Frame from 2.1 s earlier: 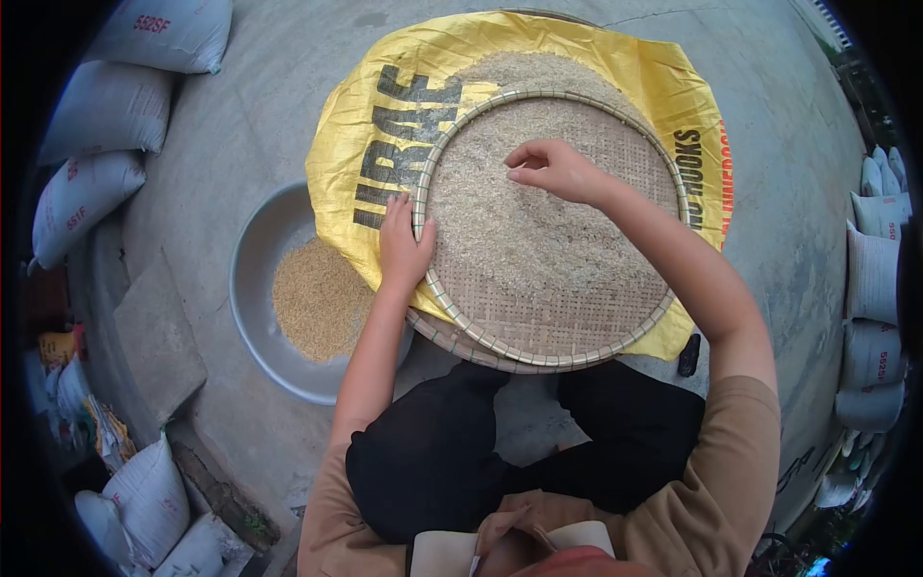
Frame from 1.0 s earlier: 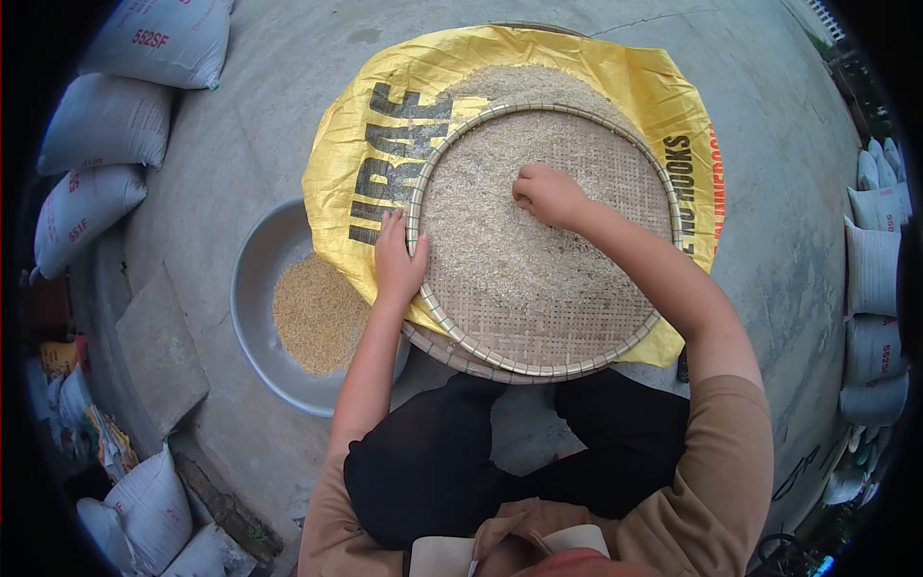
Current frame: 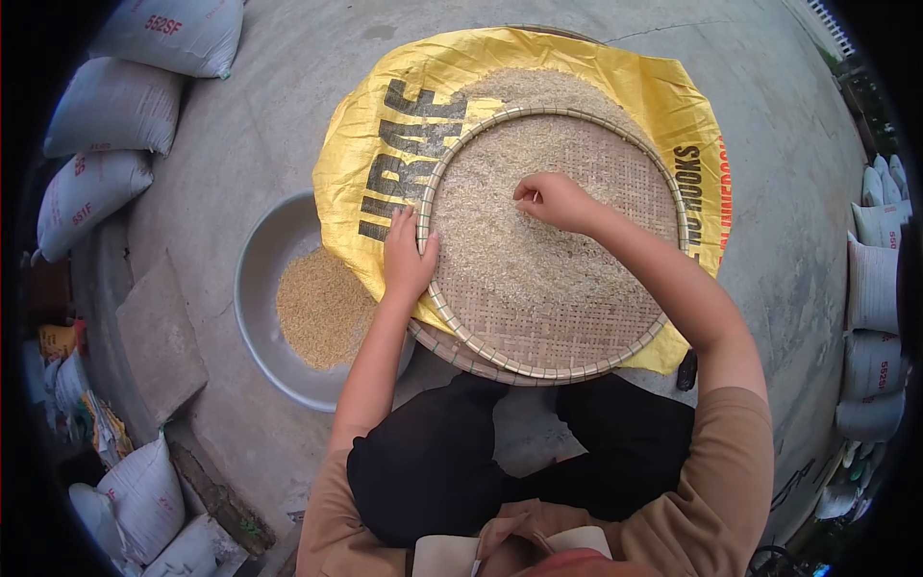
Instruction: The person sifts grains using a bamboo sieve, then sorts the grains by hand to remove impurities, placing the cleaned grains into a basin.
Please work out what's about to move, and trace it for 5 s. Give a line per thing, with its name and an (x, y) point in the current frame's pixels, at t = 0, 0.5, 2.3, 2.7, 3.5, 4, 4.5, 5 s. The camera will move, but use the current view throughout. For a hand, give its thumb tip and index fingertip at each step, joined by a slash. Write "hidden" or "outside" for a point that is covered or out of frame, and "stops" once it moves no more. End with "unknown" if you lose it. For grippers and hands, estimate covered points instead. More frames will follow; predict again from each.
right hand: (520, 207)/(517, 199) (530, 211)/(527, 211) (534, 207)/(534, 207) (466, 187)/(443, 168) (545, 238)/(544, 235) (545, 239)/(544, 236) (544, 232)/(540, 228) (506, 234)/(504, 233)

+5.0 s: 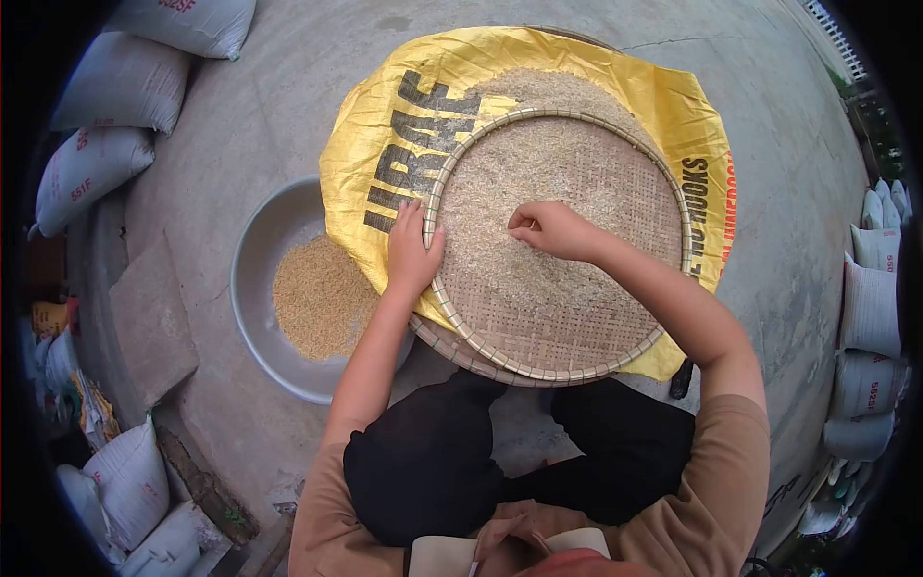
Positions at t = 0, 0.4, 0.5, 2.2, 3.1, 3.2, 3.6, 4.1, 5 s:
right hand: (515, 233)/(512, 232) (531, 246)/(531, 244) (529, 247)/(530, 245) (551, 302)/(548, 295) (502, 230)/(502, 236) (517, 232)/(518, 237) (541, 261)/(539, 252) (566, 285)/(563, 283) (559, 287)/(559, 279)

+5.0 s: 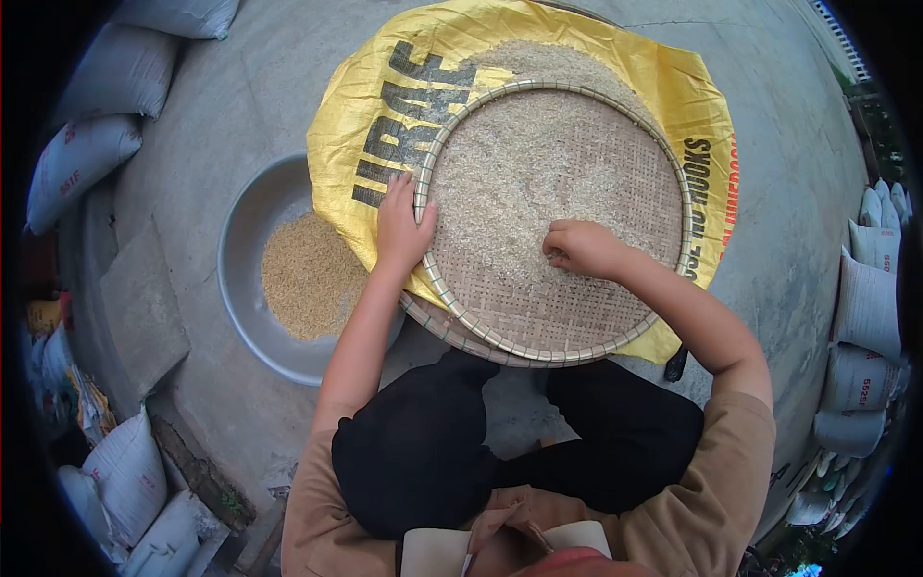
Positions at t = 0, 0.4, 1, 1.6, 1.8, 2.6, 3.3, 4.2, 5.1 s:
right hand: (555, 264)/(555, 256) (554, 260)/(555, 256) (512, 266)/(506, 258) (527, 273)/(532, 266) (530, 271)/(534, 267) (529, 264)/(524, 252) (534, 231)/(530, 226) (529, 253)/(530, 247) (526, 255)/(526, 254)

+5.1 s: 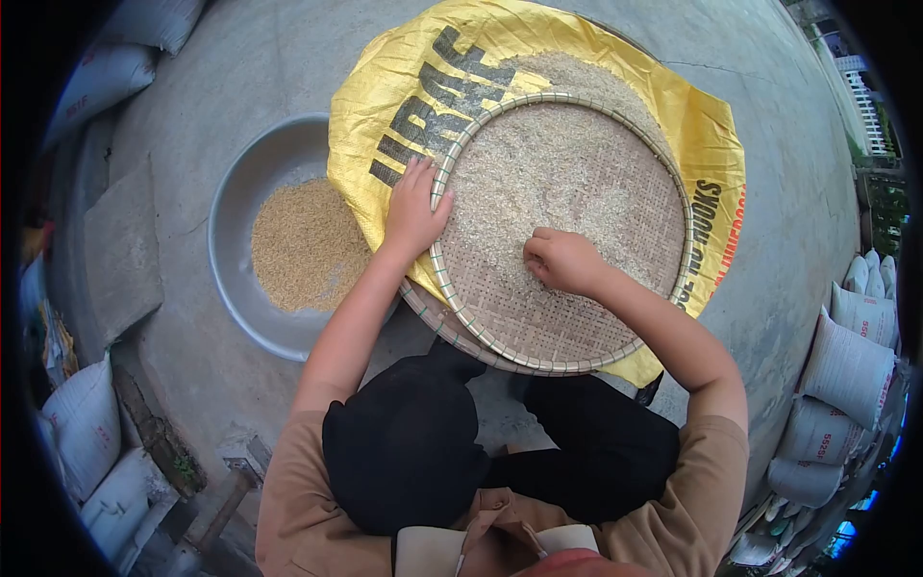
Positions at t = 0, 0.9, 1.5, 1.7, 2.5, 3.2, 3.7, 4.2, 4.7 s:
right hand: (534, 262)/(534, 261) (510, 237)/(502, 203) (619, 251)/(624, 222) (625, 286)/(626, 264) (618, 288)/(622, 280) (609, 283)/(614, 280) (625, 272)/(629, 272) (626, 269)/(625, 259) (618, 256)/(622, 254)

